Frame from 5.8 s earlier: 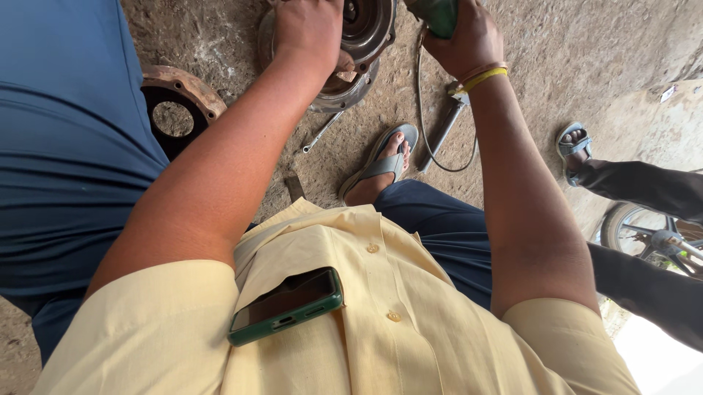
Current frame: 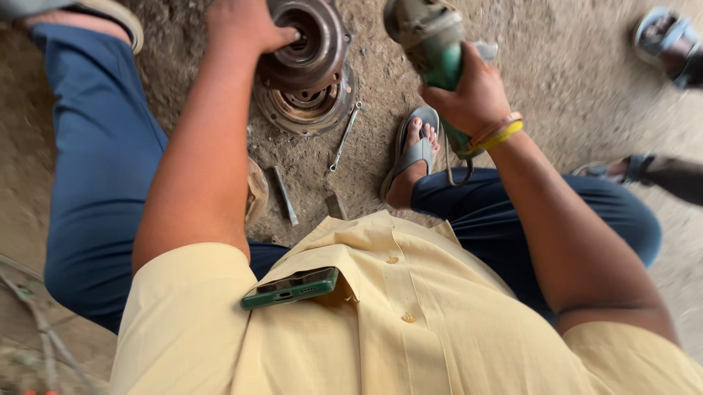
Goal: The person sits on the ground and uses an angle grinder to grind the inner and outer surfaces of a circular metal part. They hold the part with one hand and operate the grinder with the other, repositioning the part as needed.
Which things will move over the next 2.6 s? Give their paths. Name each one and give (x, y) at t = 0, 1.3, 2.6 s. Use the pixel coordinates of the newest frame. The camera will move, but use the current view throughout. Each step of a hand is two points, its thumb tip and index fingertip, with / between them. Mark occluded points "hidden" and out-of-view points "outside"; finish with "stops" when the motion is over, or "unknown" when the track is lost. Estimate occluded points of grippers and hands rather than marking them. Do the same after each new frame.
green angle grinder: (439, 57) (418, 82) (391, 67)
round brown metal hub: (303, 42) (318, 57) (324, 58)
left hand: (293, 34)/outside (322, 75)/(271, 17) (313, 77)/(285, 36)
right hand: (424, 89)/(451, 51) (409, 111)/(434, 73) (380, 95)/(404, 64)

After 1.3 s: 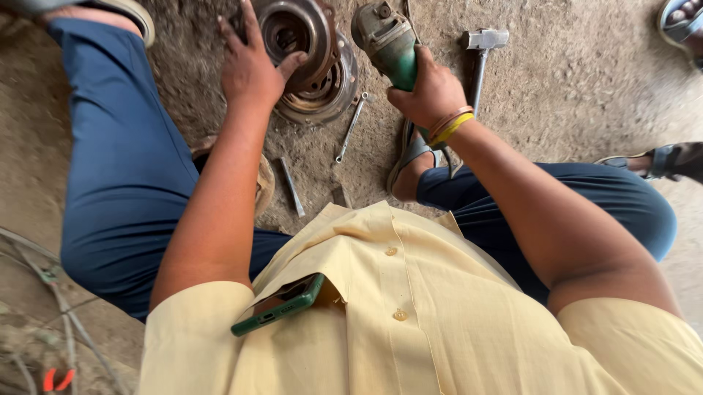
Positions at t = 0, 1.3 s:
green angle grinder: (400, 60) (372, 45)
left hand: (299, 58)/outside (292, 61)/(257, 19)
right hand: (392, 93)/(418, 49) (362, 76)/(386, 41)

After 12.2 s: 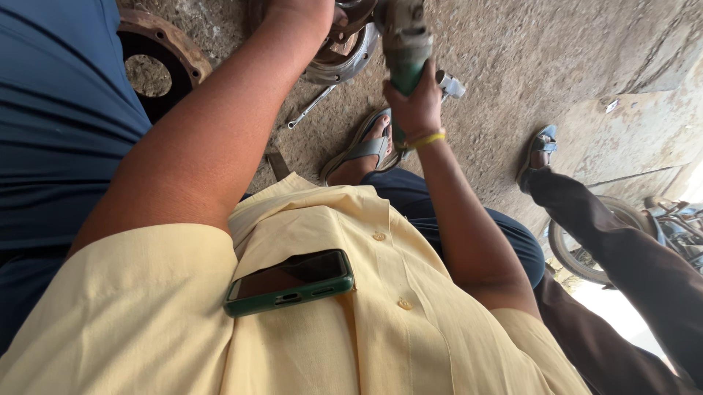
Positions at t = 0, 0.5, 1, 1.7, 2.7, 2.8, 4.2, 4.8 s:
green angle grinder: (406, 66) (485, 57) (538, 38) (525, 35) (502, 41) (501, 41) outside outside
right hand: (387, 82)/(418, 55) (457, 80)/(499, 51) (510, 64)/(558, 32) (501, 63)/(548, 23) (483, 66)/(527, 32) (481, 65)/(525, 32) (452, 22)/outside outside

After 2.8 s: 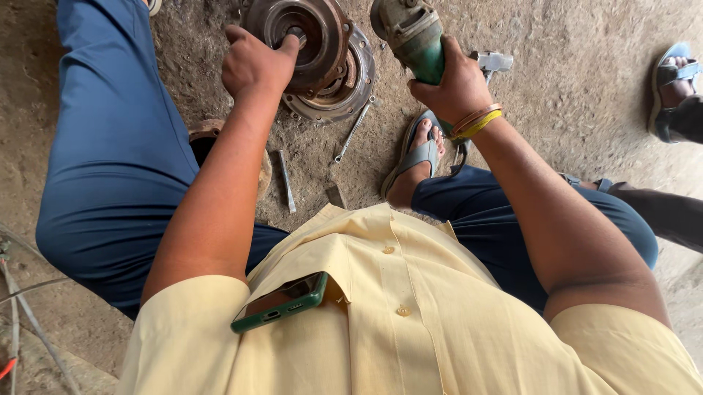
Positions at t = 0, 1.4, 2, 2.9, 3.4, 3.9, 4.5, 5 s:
green angle grinder: (423, 57) (378, 38) (374, 8) (380, 53) (375, 44) (376, 53) (372, 46) (373, 65)
round brown metal hub: (298, 41) (287, 33) (286, 31) (289, 35) (287, 36) (290, 38) stops
left hand: (292, 39)/(229, 33) (280, 34)/(228, 33) (279, 33)/(228, 36) (282, 33)/(241, 40) (280, 34)/(245, 48) (282, 34)/(247, 45) (279, 33)/(255, 48) (278, 33)/(256, 50)
right hand: (414, 84)/(442, 37) (372, 68)/(391, 26) (374, 42)/outside (379, 81)/(395, 31) (368, 76)/(388, 32) (364, 81)/(388, 39) (362, 76)/(391, 28) (364, 94)/(383, 58)

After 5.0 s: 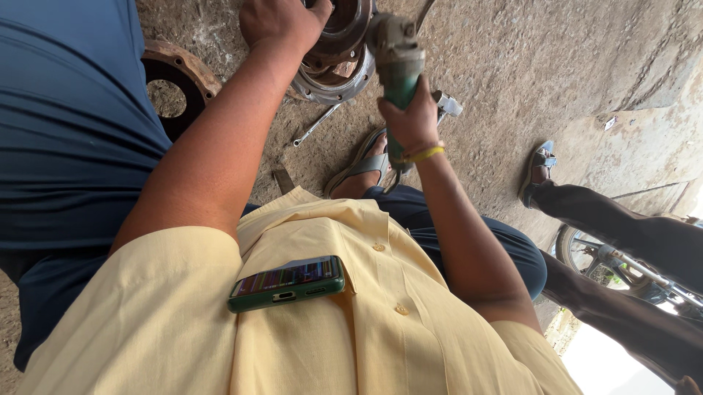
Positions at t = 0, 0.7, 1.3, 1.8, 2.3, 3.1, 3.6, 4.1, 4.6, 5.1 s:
green angle grinder: (400, 79) (390, 102) (396, 93) (415, 53) (416, 70) (412, 62) (403, 69) (412, 37) (412, 28) (402, 96)
round brown metal hub: (330, 18) (335, 19) (334, 19) (336, 19) (337, 23) (333, 25) (333, 27) (334, 28) (337, 30) (343, 23)
right hand: (382, 100)/(410, 77) (374, 119)/(401, 99) (381, 109)/(410, 84) (396, 74)/(427, 48) (397, 86)/(430, 59) (393, 81)/(428, 53) (388, 88)/(425, 58) (400, 60)/(433, 18) (400, 43)/(421, 12) (389, 117)/(413, 93)

